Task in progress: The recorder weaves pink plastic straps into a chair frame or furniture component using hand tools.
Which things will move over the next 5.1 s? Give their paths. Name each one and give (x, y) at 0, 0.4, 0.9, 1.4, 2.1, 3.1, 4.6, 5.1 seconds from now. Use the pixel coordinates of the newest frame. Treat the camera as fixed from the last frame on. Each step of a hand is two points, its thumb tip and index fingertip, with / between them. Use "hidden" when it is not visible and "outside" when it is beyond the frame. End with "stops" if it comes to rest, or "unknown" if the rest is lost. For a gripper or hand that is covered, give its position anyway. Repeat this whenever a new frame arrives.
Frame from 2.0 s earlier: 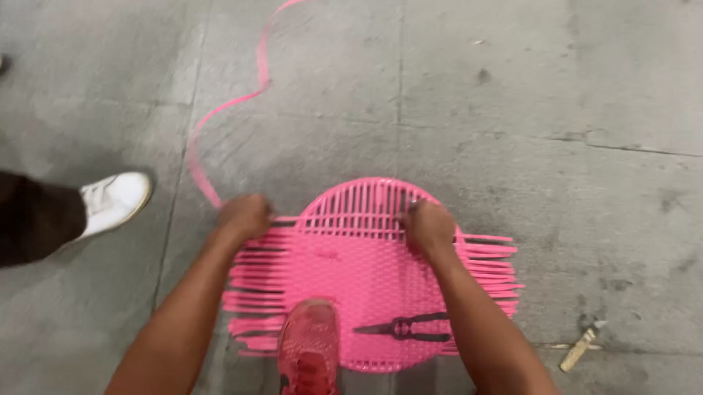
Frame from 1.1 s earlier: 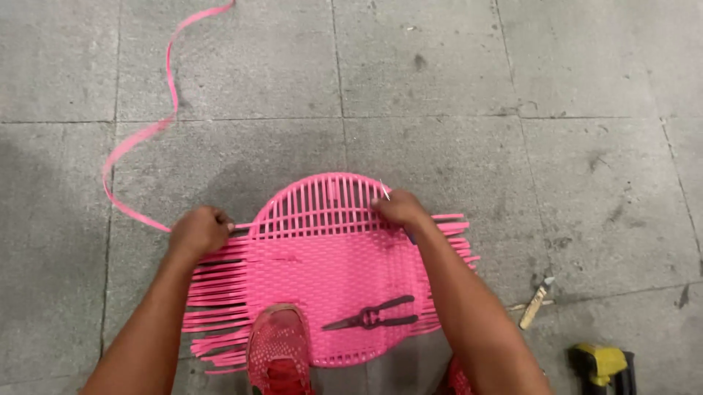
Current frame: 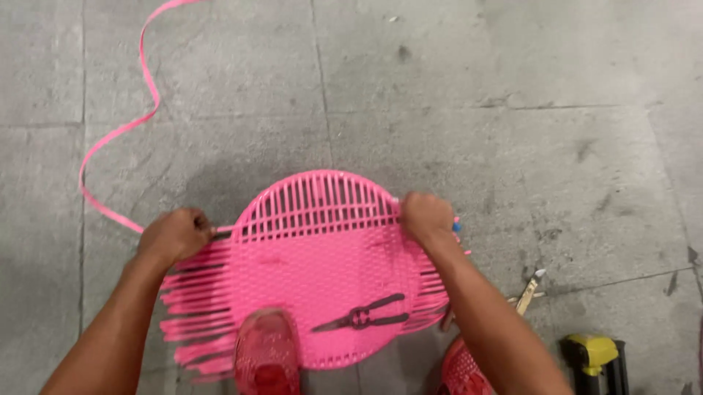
round pink woven frame: (324, 269) (321, 270) (319, 271) (319, 271) (319, 271) (319, 271) outside hidden
long pink plastic strap: (134, 123) (131, 118) (144, 146) (151, 145) (160, 145) (151, 126) hidden hidden
blue-handled weaving awl: (423, 214) (392, 210) (410, 196) (406, 194) (394, 206) (423, 266) hidden hidden
left hand: (212, 236)/(203, 234) (216, 234)/(207, 231) (215, 233)/(206, 231) (211, 233)/(206, 233) (225, 231)/(218, 228) (228, 252)/(214, 250) unknown
right hand: (408, 207)/(410, 210) (385, 212)/(390, 216) (392, 195)/(410, 203) (399, 196)/(403, 199) (383, 207)/(398, 209) (402, 268)/(422, 276) outside outside

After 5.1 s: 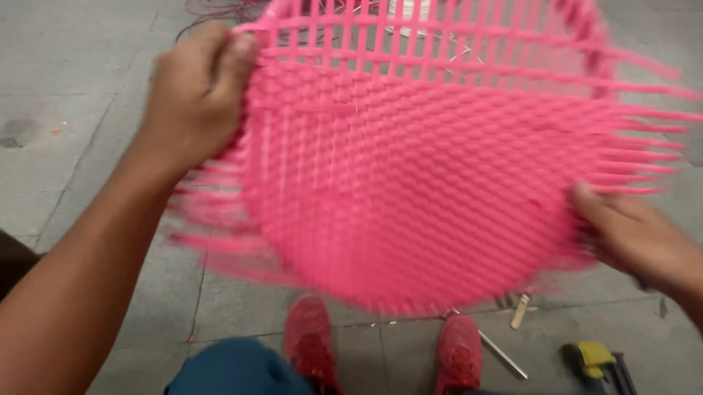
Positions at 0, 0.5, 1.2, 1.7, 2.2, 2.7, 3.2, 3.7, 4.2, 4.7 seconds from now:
round pink woven frame: (426, 132) (375, 210) (370, 207) (374, 193) (366, 189) stops
long pink plastic strap: (244, 27) (290, 114) (299, 126) (303, 131) (296, 137) (305, 135) (312, 141) (300, 128) (300, 134) (301, 136)
blue-handled weaving awl: hidden hidden (436, 243) (478, 220) (438, 232) (394, 214) (353, 198) (386, 178) (387, 198) (407, 201)
left hand: (250, 42)/(244, 70) (319, 189)/(313, 190) (317, 200)/(312, 202) (311, 199)/(307, 203) (307, 206)/(304, 208) (319, 193)/(324, 190) (324, 199)/(335, 202) (348, 197)/(359, 196) (348, 199)/(366, 206) (349, 203)/(369, 204)
right hand: (577, 191)/(568, 228) (440, 226)/(449, 242) (428, 237)/(443, 256) (465, 223)/(473, 235) (429, 236)/(436, 245) (366, 189)/(360, 189) (357, 199)/(348, 202) (385, 190)/(372, 189) (390, 205)/(381, 209) (409, 205)/(406, 207)

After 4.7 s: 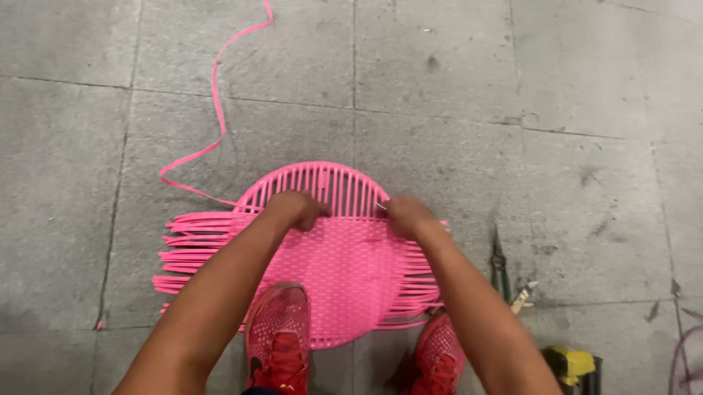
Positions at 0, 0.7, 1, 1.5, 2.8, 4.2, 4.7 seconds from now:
long pink plastic strap: (218, 101) (238, 96) (237, 106) (175, 99) (165, 101) (73, 21) (315, 77)
green-handled snips: (499, 261) (515, 268) (515, 271) (478, 254) (413, 224) (488, 270) (488, 270)
blue-handled weaving awl: (386, 208) (437, 221) (457, 225) (487, 232) hidden hidden hidden
left hand: (301, 222)/(332, 213) (281, 231)/(289, 220) (265, 217)/(276, 214) (188, 210)/(186, 205) (173, 219)/(174, 221) (92, 230)/(101, 220) (297, 245)/(284, 247)
right hand: (388, 218)/(383, 215) (496, 265)/(523, 260) (501, 276)/(524, 268) (482, 241)/(471, 244) (408, 226)/(413, 238) (549, 261)/(557, 247) (439, 258)/(442, 267)

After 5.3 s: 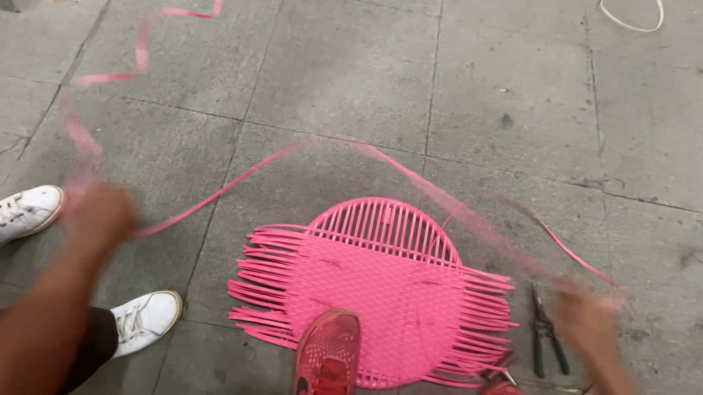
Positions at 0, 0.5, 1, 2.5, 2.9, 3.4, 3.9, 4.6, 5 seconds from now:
long pink plastic strap: (225, 189) (256, 167) (103, 195) (118, 190) (119, 166) (120, 150) (136, 146) (118, 133) (196, 110)
blue-handled weaving awl: hidden hidden hidden (368, 258) (343, 235) (352, 230) (353, 212) (334, 214) (371, 211)
left hand: (127, 221)/(125, 217) (224, 237)/(225, 231) (322, 261)/(328, 241) (318, 253)/(316, 259) (300, 219)/(301, 219) (299, 221)/(303, 217) (288, 231)/(303, 229) (305, 232)/(306, 219) (316, 224)/(322, 227)
right hand: (564, 304)/(558, 292) (453, 281)/(446, 272) (381, 289)/(375, 284) (350, 239)/(348, 260) (350, 242)/(341, 237) (330, 238)/(337, 228) (330, 231)/(336, 232) (330, 232)/(336, 233) (353, 214)/(357, 216)

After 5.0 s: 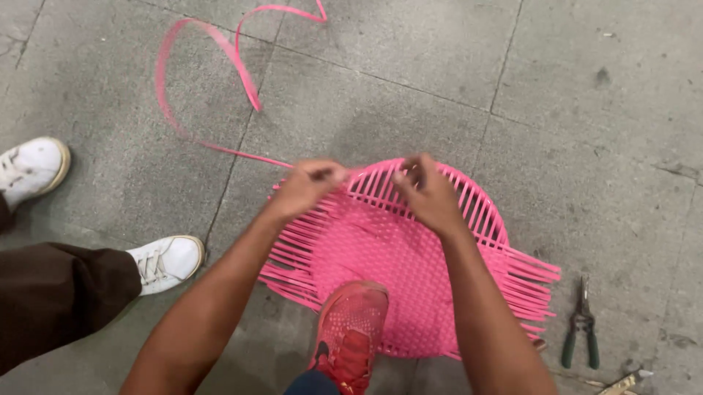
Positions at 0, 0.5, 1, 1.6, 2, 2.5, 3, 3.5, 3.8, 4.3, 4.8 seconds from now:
long pink plastic strap: (196, 22) (270, 32) (272, 31) (273, 42) (279, 27) (288, 35) (291, 35) (296, 44) (304, 43) (303, 49) (304, 41)
blue-handled weaving awl: (415, 176) (372, 195) (384, 196) (394, 204) (410, 202) (421, 189) (422, 186) (431, 189) (425, 188) (443, 188) (438, 190)
left hand: (347, 185)/(353, 187) (330, 172)/(322, 167) (346, 180)/(339, 176) (335, 176)/(328, 173) (338, 175)/(334, 172) (345, 185)/(341, 185) (337, 176)/(328, 178) (348, 185)/(338, 184) (342, 177)/(334, 177) stops
right hand: (393, 178)/(396, 178) (379, 196)/(381, 200) (388, 201)/(389, 204) (401, 206)/(402, 213) (417, 211)/(420, 215) (407, 187)/(420, 194) (402, 188)/(418, 195) (416, 196)/(425, 200) (417, 191)/(418, 193) (416, 196)/(438, 205) (424, 190)/(428, 197)

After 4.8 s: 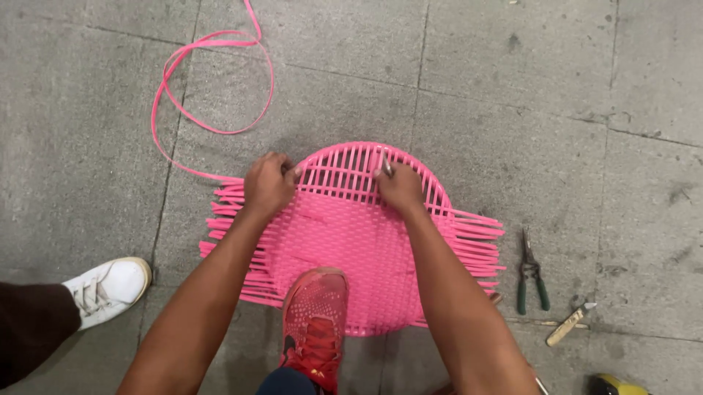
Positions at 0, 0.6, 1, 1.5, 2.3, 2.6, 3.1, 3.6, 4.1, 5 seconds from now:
long pink plastic strap: (228, 32) (223, 69) (229, 66) (220, 66) (224, 67) (226, 69) (230, 74) (233, 76) (235, 76) (220, 73)
blue-handled weaving awl: (389, 170) (514, 200) (400, 177) (404, 176) (456, 200) (424, 196) (433, 202) (447, 229) (464, 222) (501, 225)
left hand: (297, 169)/(289, 169) (402, 199)/(411, 184) (355, 173)/(348, 172) (358, 174)/(354, 176) (364, 181)/(361, 181) (366, 180)/(364, 179) (371, 173)/(367, 171) (381, 186)/(380, 184) (436, 223)/(431, 224) (395, 221)/(395, 221)
right hand: (375, 172)/(381, 179) (496, 189)/(501, 192) (386, 181)/(396, 189) (396, 183)/(408, 186) (429, 199)/(431, 200) (428, 195)/(428, 202) (439, 206)/(438, 212) (434, 220)/(436, 220) (457, 229)/(457, 225) (476, 217)/(486, 217)

